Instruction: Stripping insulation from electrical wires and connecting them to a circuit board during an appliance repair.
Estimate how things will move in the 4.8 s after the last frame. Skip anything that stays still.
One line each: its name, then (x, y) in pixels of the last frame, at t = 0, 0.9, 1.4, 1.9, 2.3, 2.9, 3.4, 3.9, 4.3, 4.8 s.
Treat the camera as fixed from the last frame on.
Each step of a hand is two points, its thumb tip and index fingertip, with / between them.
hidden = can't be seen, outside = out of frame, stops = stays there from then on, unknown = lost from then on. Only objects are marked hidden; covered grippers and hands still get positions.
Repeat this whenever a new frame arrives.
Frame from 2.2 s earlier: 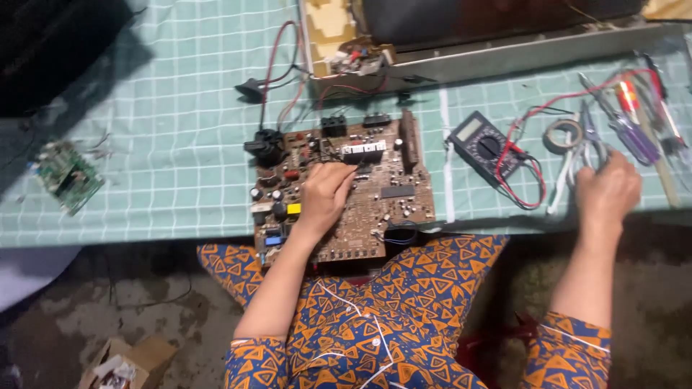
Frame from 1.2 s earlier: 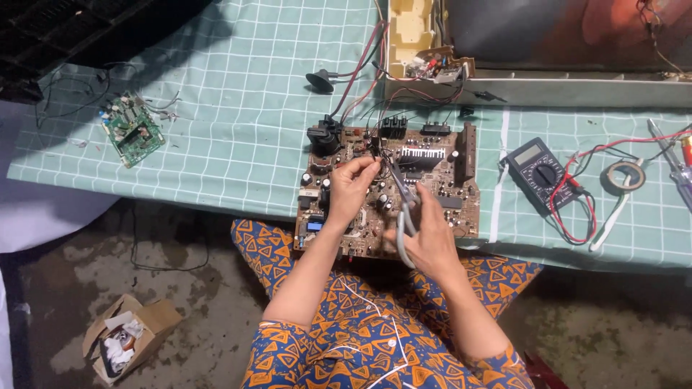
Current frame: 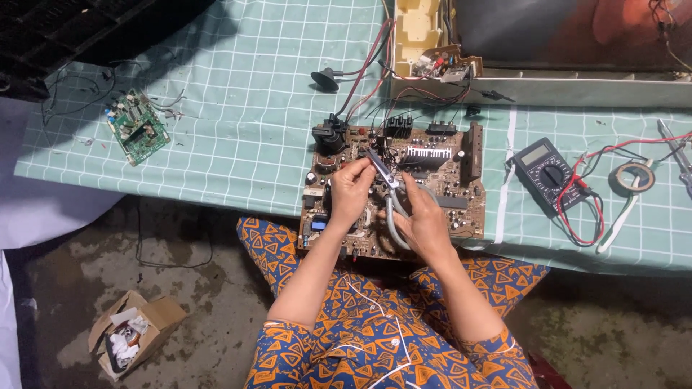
grey-handled scissors: (396, 192) (396, 191) (399, 191) (400, 191) (403, 191) (404, 193) (405, 193) (430, 202) (687, 196) (656, 188)
thin electrical wire: (371, 156) (371, 157) (372, 157) (373, 156) (374, 156) (376, 157) (379, 156) (385, 161) (381, 158) (378, 157)
right hand: (381, 211)/(404, 170) (381, 214)/(406, 171) (379, 220)/(414, 167) (391, 212)/(411, 170) (394, 212)/(412, 173) (398, 212)/(410, 175) (396, 213)/(408, 180) (408, 219)/(429, 180) (660, 219)/outside (644, 205)/(676, 190)

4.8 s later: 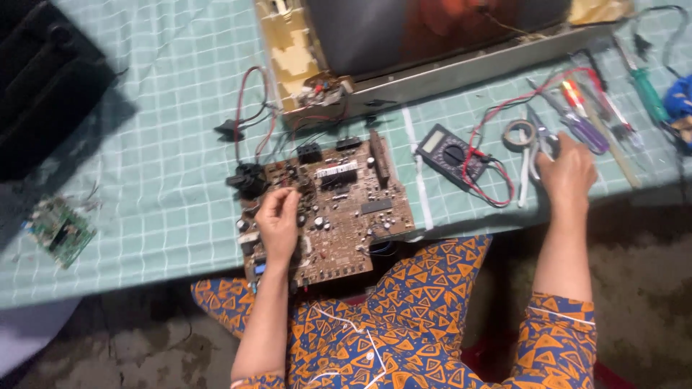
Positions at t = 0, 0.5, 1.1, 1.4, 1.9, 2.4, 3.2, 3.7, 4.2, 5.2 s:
grey-handled scissors: (544, 138) (564, 134) stops
thin electrical wire: (296, 187) (304, 183) (307, 188) (312, 186) stops
left hand: (296, 195)/(296, 190) (303, 195)/(303, 184) (309, 196)/(314, 194) (315, 196)/(315, 194) stops
right hand: (541, 155)/(561, 135) (479, 149)/(486, 137) (314, 194)/(309, 191) (317, 189)/(314, 187) (318, 191)/(316, 188) (322, 188)/(320, 189) (326, 194)/(323, 188) (326, 191)/(325, 193) (321, 193)/(322, 192) (319, 193)/(318, 191)

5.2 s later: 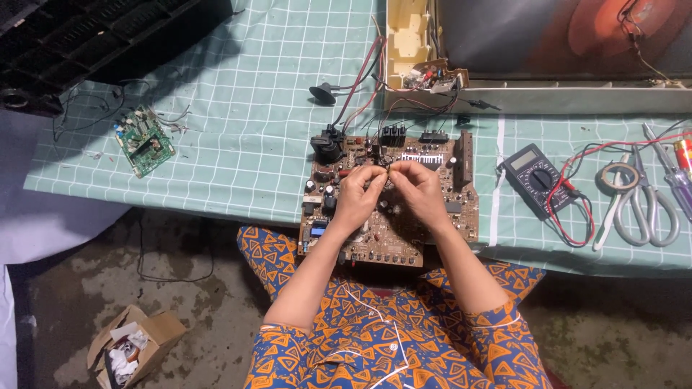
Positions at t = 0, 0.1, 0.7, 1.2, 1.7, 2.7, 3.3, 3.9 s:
thin electrical wire: (387, 169) (386, 169) (385, 170) (384, 167) (378, 152) (394, 145) stops
left hand: (383, 177)/(387, 177) (384, 177)/(388, 176) (382, 175)/(382, 174) (382, 171)/(381, 172) (373, 151)/(378, 152) (395, 158)/(395, 148) (390, 152)/(393, 146) (387, 153)/(391, 149)
right hand: (390, 173)/(388, 171) (386, 175)/(388, 171) (389, 174)/(389, 173) (388, 171)/(390, 172) (384, 159)/(383, 161) (396, 153)/(392, 154) (397, 149)/(395, 145) (399, 147)/(399, 148)

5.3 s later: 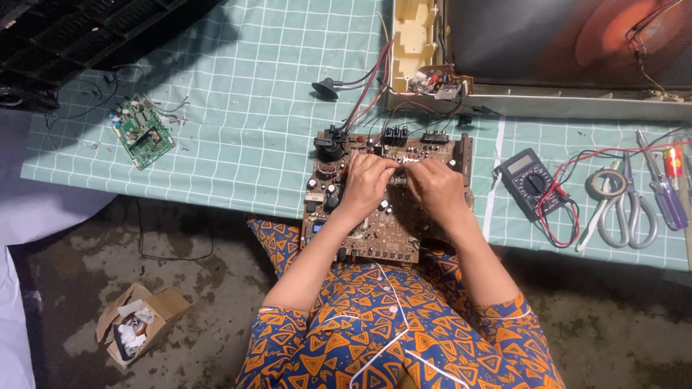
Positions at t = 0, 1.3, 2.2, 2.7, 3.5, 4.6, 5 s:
thin electrical wire: (401, 163) (400, 166) (387, 172) hidden hidden hidden hidden
thin electrical wire: hidden hidden hidden hidden (377, 157) (391, 165) (389, 166)
left hand: (391, 167)/(394, 165) (391, 173)/(393, 170) (386, 172)/(389, 169) (368, 162)/(373, 153) (373, 165)/(378, 162) (390, 173)/(389, 167) (387, 171)/(388, 168)
right hand: (410, 170)/(409, 168) (417, 173)/(412, 163) (390, 183)/(392, 184) (392, 190)/(396, 188) (405, 190)/(406, 188) (387, 175)/(383, 177) (394, 181)/(390, 169)

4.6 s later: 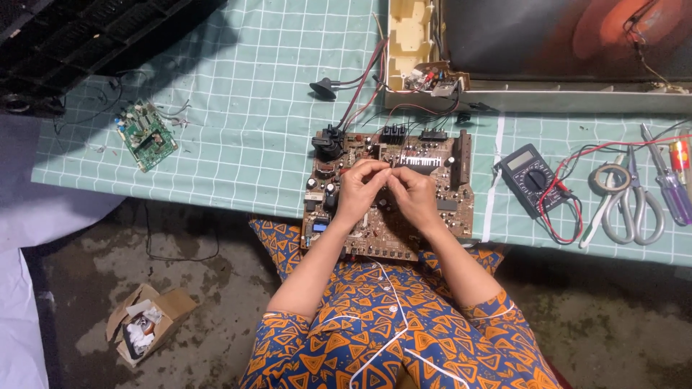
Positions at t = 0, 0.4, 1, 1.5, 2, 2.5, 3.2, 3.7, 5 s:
grey-handled scissors: (634, 194) (634, 194) (634, 194) (629, 200) (666, 224) (392, 195) (395, 198) (391, 197) (390, 198)
thin electrical wire: (390, 165) (389, 166) (387, 164) (366, 161) (371, 168) stops
left hand: (390, 173)/(389, 167) (386, 171)/(388, 168) (393, 182)/(393, 181) (365, 169)/(366, 166) (369, 175)/(370, 172) (370, 173)/(370, 166) (370, 174)/(368, 163) (369, 176)/(367, 163) (372, 178)/(372, 168)
right hand: (387, 175)/(383, 177) (394, 181)/(390, 169) (628, 182)/(627, 179) (621, 227)/(649, 213) (621, 232)/(656, 223) (394, 216)/(396, 178) (383, 231)/(405, 174) (380, 222)/(400, 174) (380, 219)/(393, 179)

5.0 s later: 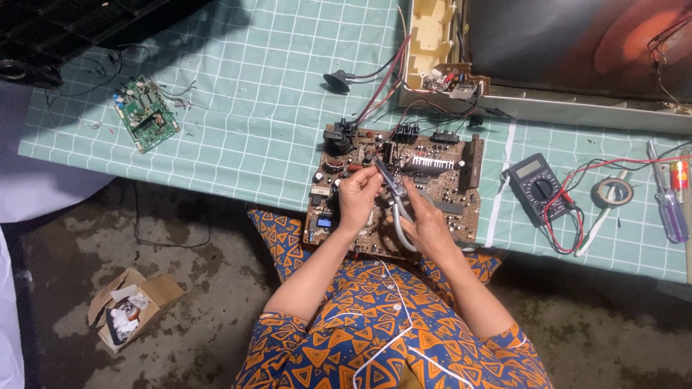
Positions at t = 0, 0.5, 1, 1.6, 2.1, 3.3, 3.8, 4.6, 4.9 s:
grey-handled scissors: (399, 198) (399, 197) (401, 198) (401, 200) (463, 204) (641, 207) stops
thin electrical wire: (377, 165) (377, 166) (378, 166) (381, 165) (386, 166) (387, 167) (391, 170) stops
left hand: (381, 176)/(382, 165) (382, 178)/(386, 171) (383, 179)/(386, 170) (384, 176)/(386, 167) (384, 173)/(386, 165) (386, 175)/(386, 171) (386, 178)/(388, 174) (387, 175)/(391, 176) (389, 176)/(393, 179)
right hand: (387, 218)/(403, 179) (378, 224)/(401, 178) (385, 219)/(404, 181) (391, 214)/(401, 182) (438, 214)/(468, 178) (575, 182)/(586, 171) (394, 177)/(392, 170) stops

